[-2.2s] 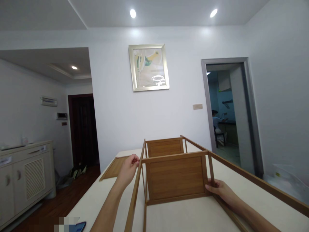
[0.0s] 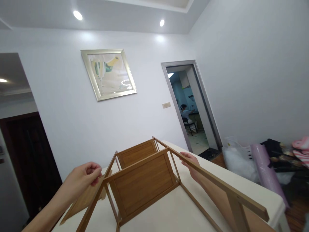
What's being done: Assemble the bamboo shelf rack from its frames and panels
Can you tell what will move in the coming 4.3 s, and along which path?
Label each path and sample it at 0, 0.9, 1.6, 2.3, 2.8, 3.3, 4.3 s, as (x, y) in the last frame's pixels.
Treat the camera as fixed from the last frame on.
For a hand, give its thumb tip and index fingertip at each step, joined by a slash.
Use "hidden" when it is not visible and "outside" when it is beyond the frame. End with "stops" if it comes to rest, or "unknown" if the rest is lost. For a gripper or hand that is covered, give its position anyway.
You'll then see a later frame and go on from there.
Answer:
partly assembled bamboo shelf rack: (144, 184) (166, 175) (161, 175) (148, 181) (156, 180) stops
small metal screw: hidden (175, 139) (174, 139) (173, 147) stops
right hand: (182, 158)/(180, 153) (178, 138)/(174, 138) (176, 139)/(174, 140) (175, 145)/(175, 147) (175, 146)/(174, 148) stops

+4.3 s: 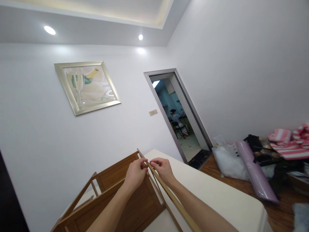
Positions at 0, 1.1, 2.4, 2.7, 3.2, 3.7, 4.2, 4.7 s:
partly assembled bamboo shelf rack: (128, 208) (130, 206) (129, 206) (129, 205) (120, 210) (114, 212) (116, 219) (117, 217)
left hand: (145, 169)/(148, 160) (144, 170)/(147, 161) (144, 170)/(147, 162) (144, 169)/(147, 161) (144, 169)/(147, 160) (154, 191)/(156, 184) (161, 205)/(158, 191) (159, 210)/(162, 203)

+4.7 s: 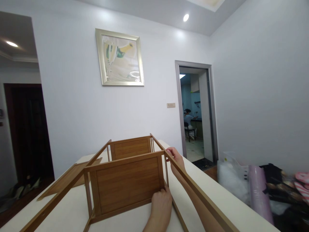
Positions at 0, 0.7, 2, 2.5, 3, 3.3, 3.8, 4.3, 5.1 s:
left hand: (163, 195)/(166, 190) (163, 195)/(166, 188) (157, 166)/(158, 155) (146, 155)/(147, 156) stops

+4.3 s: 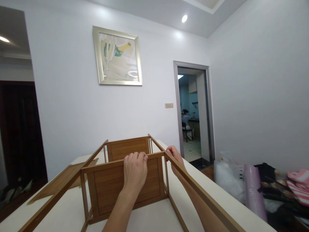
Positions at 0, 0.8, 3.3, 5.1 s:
partly assembled bamboo shelf rack: (127, 186) (127, 186) (135, 171) (128, 171)
left hand: (145, 155)/(146, 157) (144, 156)/(146, 157) outside (63, 229)/(67, 227)
right hand: (167, 149)/(167, 153) (166, 150)/(166, 155) (159, 180)/(159, 178) (160, 182)/(160, 180)

